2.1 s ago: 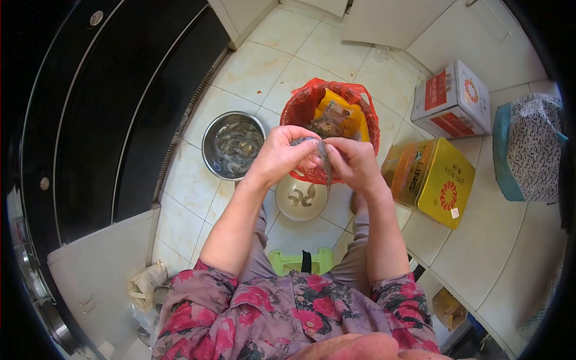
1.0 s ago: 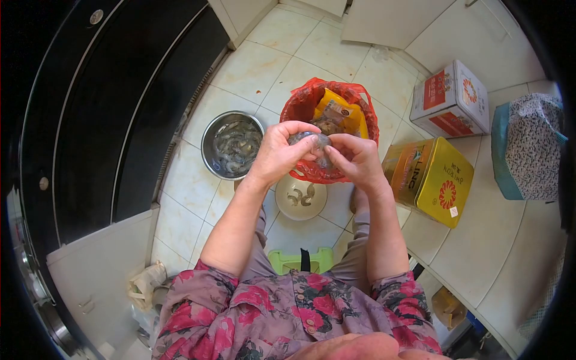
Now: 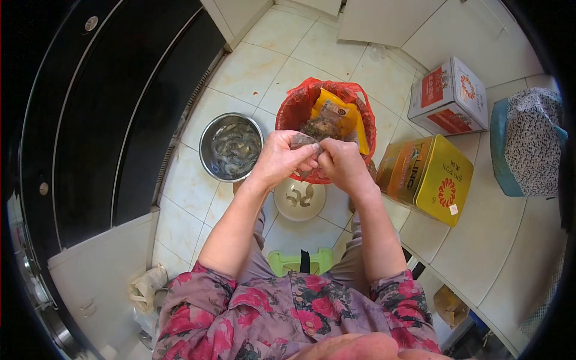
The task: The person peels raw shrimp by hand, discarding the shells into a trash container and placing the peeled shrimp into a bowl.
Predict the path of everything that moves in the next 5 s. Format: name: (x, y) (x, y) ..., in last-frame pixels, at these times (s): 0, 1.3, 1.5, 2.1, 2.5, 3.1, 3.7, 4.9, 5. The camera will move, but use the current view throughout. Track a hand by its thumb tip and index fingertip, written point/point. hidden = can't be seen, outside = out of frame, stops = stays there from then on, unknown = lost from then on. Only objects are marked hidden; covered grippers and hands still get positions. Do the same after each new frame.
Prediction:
raw gray shrimp: (309, 141) (318, 140) (318, 137) (310, 129) (321, 130) (314, 133) (308, 129) (317, 138) (316, 137)
left hand: (315, 147)/(317, 150) (310, 138)/(318, 133) (307, 131)/(316, 128) (298, 127)/(304, 103) (305, 127)/(301, 104) (308, 137)/(313, 128) (296, 129)/(304, 126) (313, 144)/(319, 138) (309, 141)/(313, 136)
right hand: (322, 152)/(323, 151) (332, 136)/(326, 142) (335, 133)/(328, 136) (318, 143)/(316, 127) (326, 140)/(326, 127) (326, 134)/(317, 137) (327, 131)/(335, 133) (323, 143)/(323, 136) (321, 144)/(322, 136)

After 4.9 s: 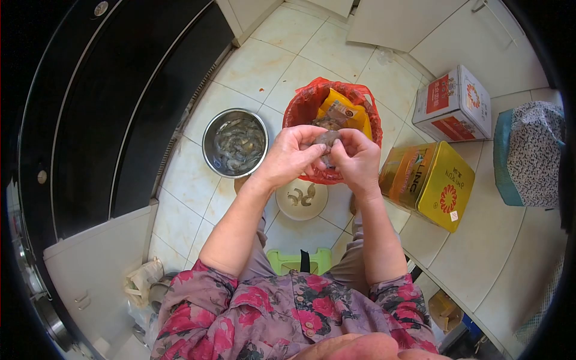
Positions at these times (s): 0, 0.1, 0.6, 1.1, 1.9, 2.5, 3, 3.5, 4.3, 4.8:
raw gray shrimp: (328, 139) (326, 137) (319, 147) (321, 151) (327, 150) (322, 160) (321, 155) (327, 156) (323, 121) (320, 130)
left hand: (324, 144)/(330, 138) (319, 141)/(323, 136) (318, 148)/(321, 153) (321, 152)/(325, 156) (318, 154)/(323, 146) (321, 166)/(328, 155) (316, 159)/(323, 149) (319, 156)/(329, 147) (309, 122)/(319, 130) (310, 131)/(320, 135)
right hand: (333, 144)/(334, 136) (331, 144)/(332, 137) (324, 152)/(328, 151) (327, 154)/(333, 159) (339, 151)/(335, 151) (338, 152)/(333, 157) (336, 146)/(330, 150) (337, 140)/(333, 146) (355, 128)/(352, 134) (328, 139)/(333, 125)

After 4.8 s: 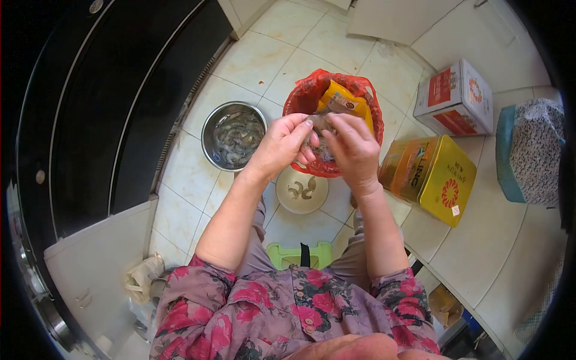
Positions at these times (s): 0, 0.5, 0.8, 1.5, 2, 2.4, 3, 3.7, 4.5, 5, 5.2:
raw gray shrimp: (320, 121) (318, 134) (319, 138) (318, 138) (313, 145) (321, 148) (316, 121) (320, 135) (325, 144) (328, 141) (327, 147)
left hand: (310, 123)/(320, 127) (318, 137)/(325, 141) (319, 140)/(326, 146) (316, 137)/(323, 139) (310, 151)/(313, 155) (318, 152)/(319, 149) (309, 119)/(317, 118) (322, 136)/(324, 134) (324, 146)/(328, 140) (327, 144)/(333, 133) (323, 147)/(332, 137)
right hand: (328, 131)/(334, 116) (322, 141)/(326, 138) (321, 143)/(326, 144) (325, 144)/(329, 144) (320, 150)/(324, 151) (331, 147)/(333, 150) (347, 120)/(345, 116) (327, 140)/(329, 139) (335, 143)/(332, 139) (341, 135)/(339, 139) (340, 138)/(336, 142)

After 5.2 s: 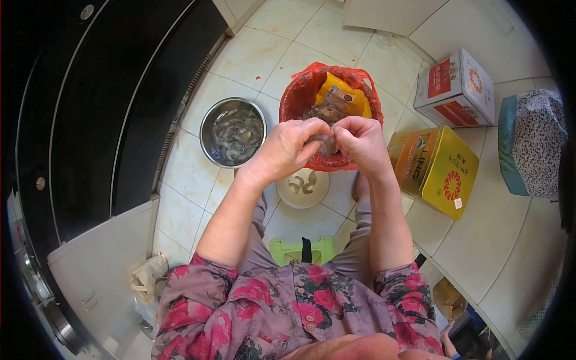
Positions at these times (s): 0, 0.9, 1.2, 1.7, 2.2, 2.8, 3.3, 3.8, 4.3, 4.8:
raw gray shrimp: (324, 141) (325, 133) (325, 134) (321, 112) (319, 115) (320, 128) (325, 131) (325, 134) stops
left hand: (319, 141)/(328, 131) (326, 136)/(331, 124) (327, 136)/(333, 125) (309, 107)/(317, 106) (310, 110)/(316, 110) (321, 128)/(323, 128) (324, 130)/(327, 131) stops
right hand: (337, 131)/(333, 136) (343, 119)/(337, 125) (344, 121)/(340, 124) (365, 108)/(359, 110) (347, 114)/(348, 105) (323, 132)/(328, 131) (326, 135)/(332, 135) (329, 137)/(331, 136) (335, 137)/(327, 139) (344, 139)/(337, 137)

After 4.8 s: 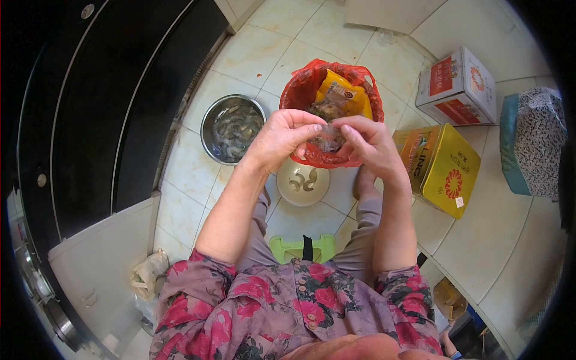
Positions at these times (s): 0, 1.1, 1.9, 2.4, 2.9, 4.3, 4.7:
raw gray shrimp: (327, 130) (319, 124) (319, 125) (315, 122) (318, 124) (320, 131) (320, 137)
right hand: (343, 134)/(336, 132) (332, 133)/(333, 126) (328, 133)/(331, 131) (327, 130)/(329, 129) (328, 131)/(331, 133) (322, 136)/(325, 137) (323, 136)/(320, 143)

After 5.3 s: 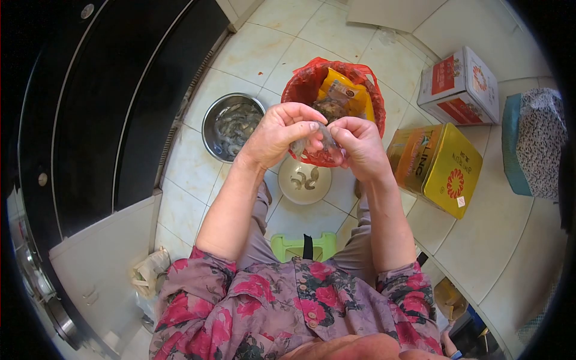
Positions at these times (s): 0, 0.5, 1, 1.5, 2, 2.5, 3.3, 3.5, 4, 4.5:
raw gray shrimp: (325, 132) (325, 128) (322, 125) (326, 135) (324, 128) (311, 127) (318, 130) (321, 128) (313, 126) (315, 123)
right hand: (331, 129)/(326, 134) (336, 128)/(331, 133) (332, 135)/(334, 127) (335, 142)/(330, 143) (335, 133)/(336, 130) (325, 133)/(326, 129) (323, 132)/(321, 129) (328, 128)/(326, 125) (332, 124)/(331, 120) (336, 117)/(336, 114)

